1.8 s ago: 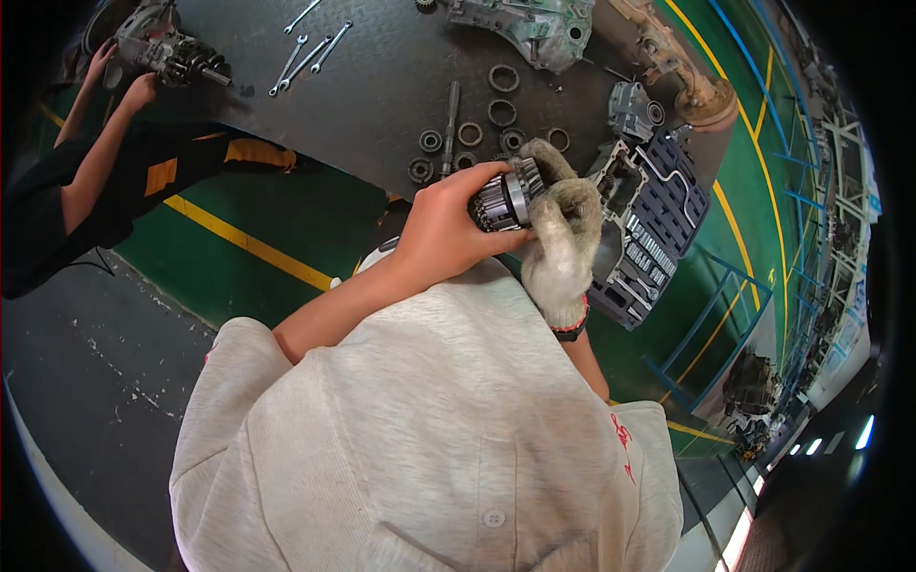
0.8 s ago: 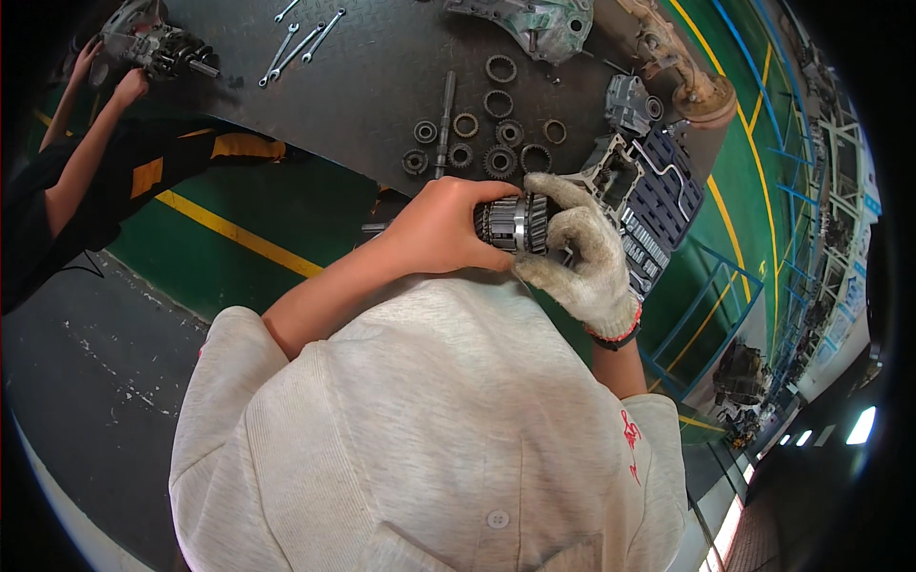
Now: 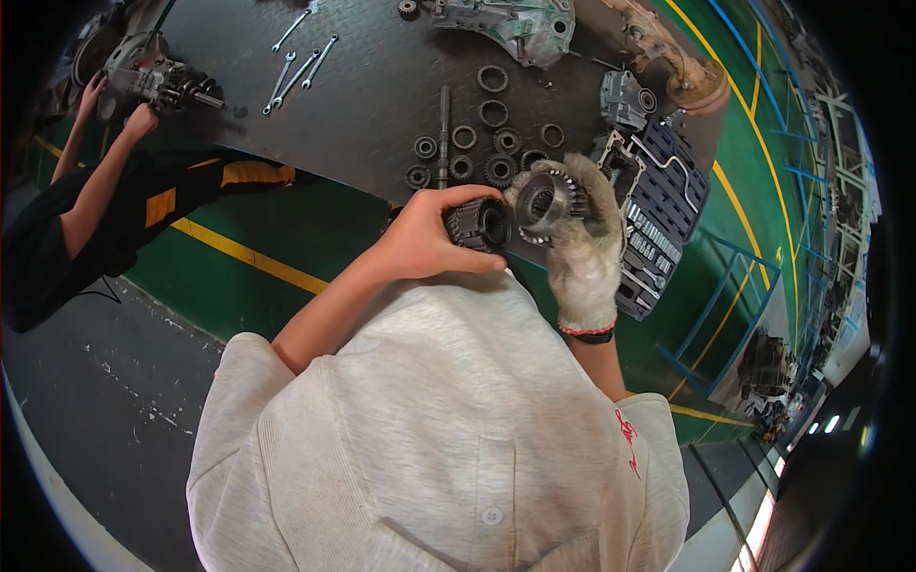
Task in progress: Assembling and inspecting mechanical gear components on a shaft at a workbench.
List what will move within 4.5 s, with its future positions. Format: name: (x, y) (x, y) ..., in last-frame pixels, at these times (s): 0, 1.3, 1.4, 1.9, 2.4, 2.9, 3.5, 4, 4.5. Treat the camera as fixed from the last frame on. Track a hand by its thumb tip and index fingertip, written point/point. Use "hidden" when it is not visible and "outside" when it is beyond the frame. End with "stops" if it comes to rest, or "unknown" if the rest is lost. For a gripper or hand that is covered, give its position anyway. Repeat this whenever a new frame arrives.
short shaft with gear cluster: (474, 225) (348, 228) (346, 227) (355, 220) (390, 223) (401, 229) (394, 236) (430, 267) (402, 238)
helical gear with toothed hub: (550, 204) (503, 210) stops
ball bearing: (425, 147) (425, 147) (425, 147) (417, 137) (396, 212) (408, 215) (415, 225) (473, 288) (508, 211)
left hand: (495, 268)/(500, 210) (361, 251)/(365, 213) (361, 249)/(364, 211) (377, 242)/(371, 198) (404, 251)/(400, 188) (414, 253)/(413, 192) (444, 269)/(422, 189) (491, 298)/(472, 218) (435, 259)/(406, 202)
right hand: (561, 224)/(565, 166) (446, 183)/(458, 164) (428, 166)/(432, 153) (413, 155)/(424, 134) (408, 245)/(408, 187) (411, 246)/(422, 196) (415, 271)/(428, 178) (446, 331)/(479, 224) (490, 215)/(509, 198)

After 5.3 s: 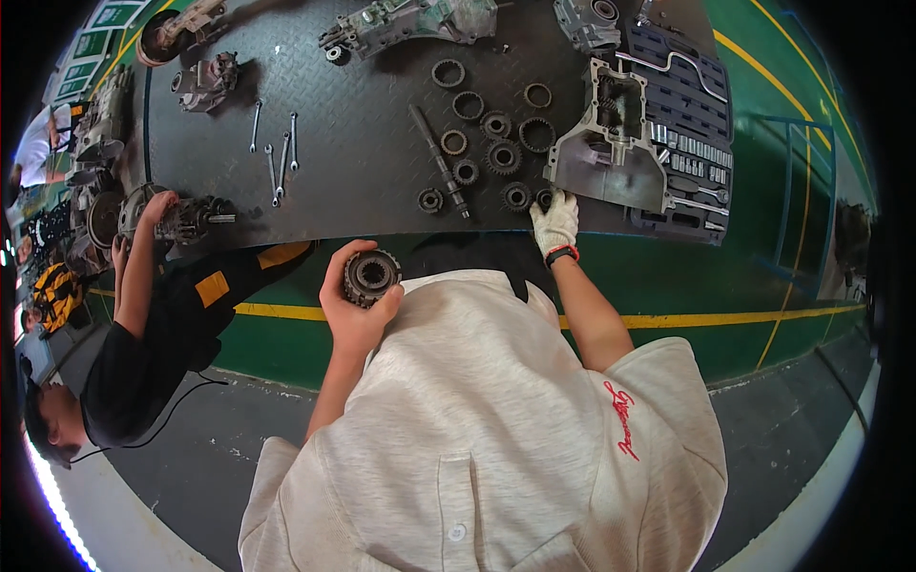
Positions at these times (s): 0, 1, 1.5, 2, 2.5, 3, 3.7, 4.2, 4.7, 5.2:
short shaft with gear cluster: (371, 276) (341, 303) (352, 286) (406, 231) (382, 222) (378, 225) (373, 227) (374, 218) (384, 218) (384, 218)
long splined steel shaft: (439, 160) (417, 132) (458, 162) (612, 263) (675, 265) (692, 264) (695, 262) (695, 261) (648, 241) (424, 338)
left hand: (399, 287)/(370, 243) (361, 310)/(336, 278) (372, 293)/(348, 262) (429, 242)/(413, 208) (399, 223)/(376, 216) (384, 231)/(370, 229) (381, 236)/(367, 235) (388, 222)/(356, 207) (521, 248)/(503, 183) (463, 241)/(463, 268)
right hand: (536, 207)/(557, 188) (432, 146)/(437, 133) (465, 131)/(465, 134) (628, 181)/(626, 195) (661, 209)/(660, 224) (671, 240)/(668, 246) (671, 244)/(669, 250) (678, 230)/(676, 239) (601, 167)/(598, 181) (466, 220)/(464, 254)

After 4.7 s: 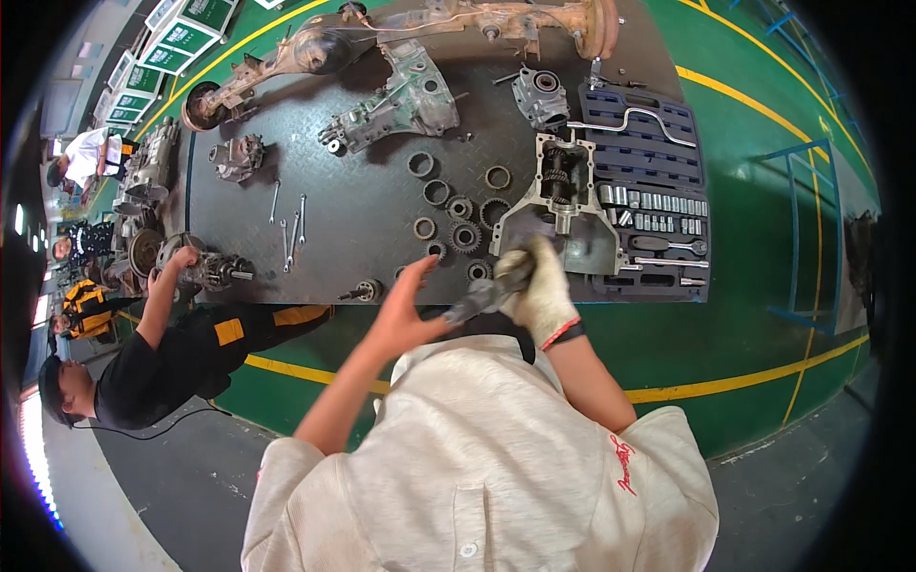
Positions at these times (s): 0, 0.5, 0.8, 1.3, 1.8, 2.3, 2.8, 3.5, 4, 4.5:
long splined steel shaft: (497, 290) (371, 339) (364, 341) (365, 358) (375, 358) (378, 361) (380, 359) (394, 334) (374, 342) (370, 337)
small helical gear: (435, 250) (435, 250) (435, 250) (435, 250) (435, 250) (435, 250) (438, 249) (357, 339) (351, 335) (335, 295)
left hand: (449, 314)/(434, 259) (394, 306)/(396, 329) (379, 319)/(369, 341) (379, 343)/(366, 364) (392, 345)/(387, 362) (395, 348)/(390, 364) (395, 350)/(389, 365) (393, 347)/(395, 342) (385, 343)/(390, 330) (380, 338)/(382, 332)
right hand: (531, 237)/(526, 250) (409, 291)/(407, 320) (452, 280)/(475, 275) (471, 249)/(475, 213) (454, 217)/(465, 185) (457, 238)/(468, 206) (449, 251)/(439, 236) (387, 359)/(363, 309) (375, 353)/(355, 298) (353, 316)/(348, 249)

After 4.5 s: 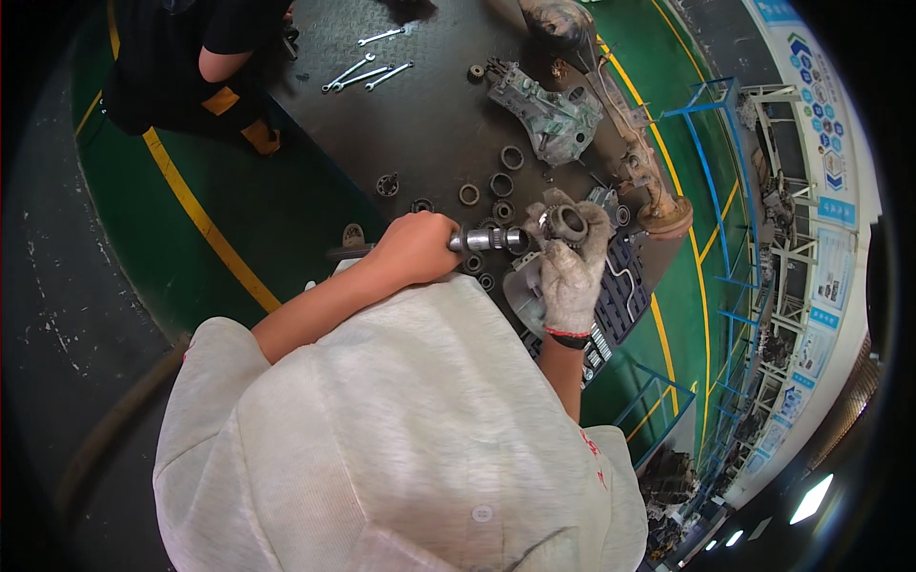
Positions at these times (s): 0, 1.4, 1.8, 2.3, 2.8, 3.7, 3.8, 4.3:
long splined steel shaft: (437, 243) (403, 254) (389, 253) (396, 261) (425, 242) (398, 238) (409, 236) (408, 244)
small helical gear: (564, 225) (473, 219) (467, 220) stops
flat gear with raised hub: (502, 210) (502, 210) (502, 210) (503, 207) (572, 223) (473, 193) stops
brass synchronizer ring: (469, 194) (469, 194) (469, 194) (469, 194) (469, 194) (503, 202) stops
left hand: (454, 255)/(449, 249) (423, 264)/(404, 264) (408, 264)/(387, 267) (416, 270)/(396, 273) (443, 254)/(422, 256) (418, 252)/(397, 258) (427, 247)/(405, 252) (426, 255)/(407, 257)
right hand: (547, 247)/(577, 205) (461, 225)/(477, 213) (444, 229)/(462, 209) (486, 211)/(511, 206) (591, 228)/(566, 195) (490, 202)/(504, 197) (511, 237)/(519, 234) (505, 264)/(512, 270)

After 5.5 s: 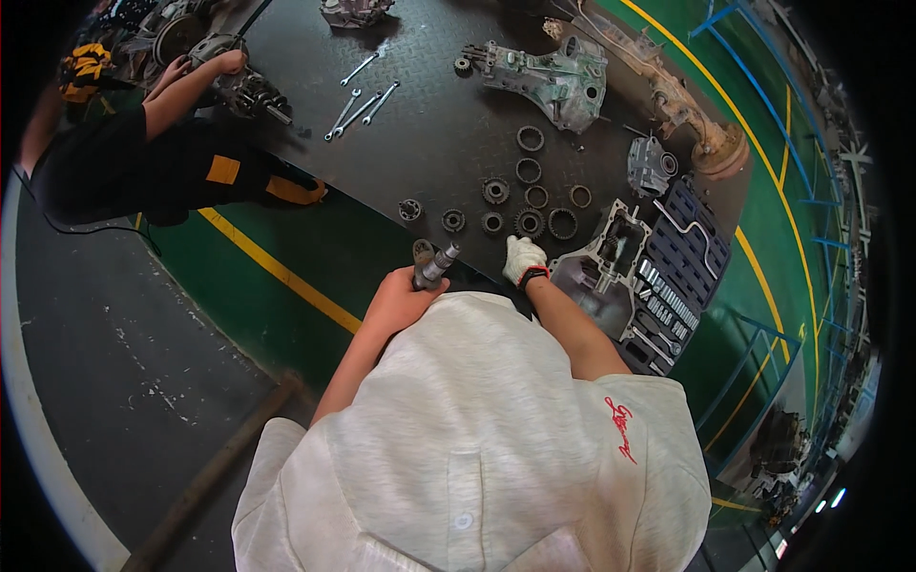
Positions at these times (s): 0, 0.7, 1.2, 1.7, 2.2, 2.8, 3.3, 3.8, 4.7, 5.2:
helical gear with toothed hub: hidden (516, 260) (515, 253) (508, 261) (565, 251) (600, 289) (602, 292) (582, 272) (501, 265) (474, 300)
long splined steel shaft: (428, 276) (437, 255) (476, 282) (491, 287) (441, 267) (474, 263) (472, 258) (488, 276) (468, 277) (498, 298)
left hand: (446, 284)/(431, 288) (471, 267)/(465, 241) (498, 293)/(507, 255) (497, 298)/(513, 268) (475, 279)/(463, 275) (491, 261)/(493, 259) (489, 259)/(486, 246) (516, 279)/(497, 272) (500, 302)/(495, 239) (510, 334)/(522, 240)
right hand: (512, 265)/(517, 246) (539, 275)/(500, 220) (533, 278)/(511, 221) (521, 247)/(504, 218) (602, 225)/(570, 212) (634, 276)/(607, 255) (633, 281)/(609, 257) (591, 262)/(588, 236) (517, 273)/(545, 212) (435, 338)/(518, 243)

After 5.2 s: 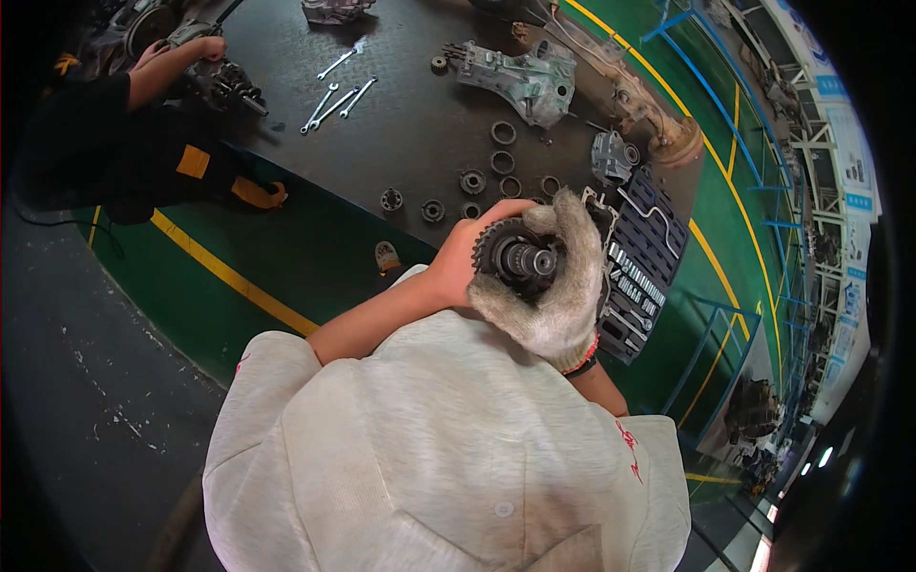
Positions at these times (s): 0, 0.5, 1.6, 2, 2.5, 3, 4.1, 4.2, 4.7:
short shaft with gear cluster: (391, 200) (391, 200) (400, 204) (409, 201) (398, 200) (399, 202) (444, 227) (444, 238) (444, 242)
helical gear with toothed hub: (507, 255) (438, 272) (349, 287) (345, 283) (338, 284) (331, 290) (422, 243) (430, 246) (447, 243)
long splined steel shaft: (520, 259) (449, 272) (355, 285) (353, 278) (346, 278) (336, 284) (392, 254) (393, 257) (381, 262)
left hand: (535, 291)/(537, 204) (469, 293)/(461, 245) (376, 298)/(359, 251) (373, 292)/(355, 248) (367, 290)/(347, 250) (359, 294)/(337, 258) (424, 268)/(414, 224) (430, 271)/(421, 230) (440, 274)/(432, 232)
right hand: (472, 296)/(561, 190) (474, 209)/(490, 164) (397, 215)/(402, 191) (404, 213)/(410, 190) (394, 214)/(396, 189) (394, 214)/(400, 191) (433, 265)/(457, 185) (437, 274)/(460, 192) (438, 280)/(457, 196)

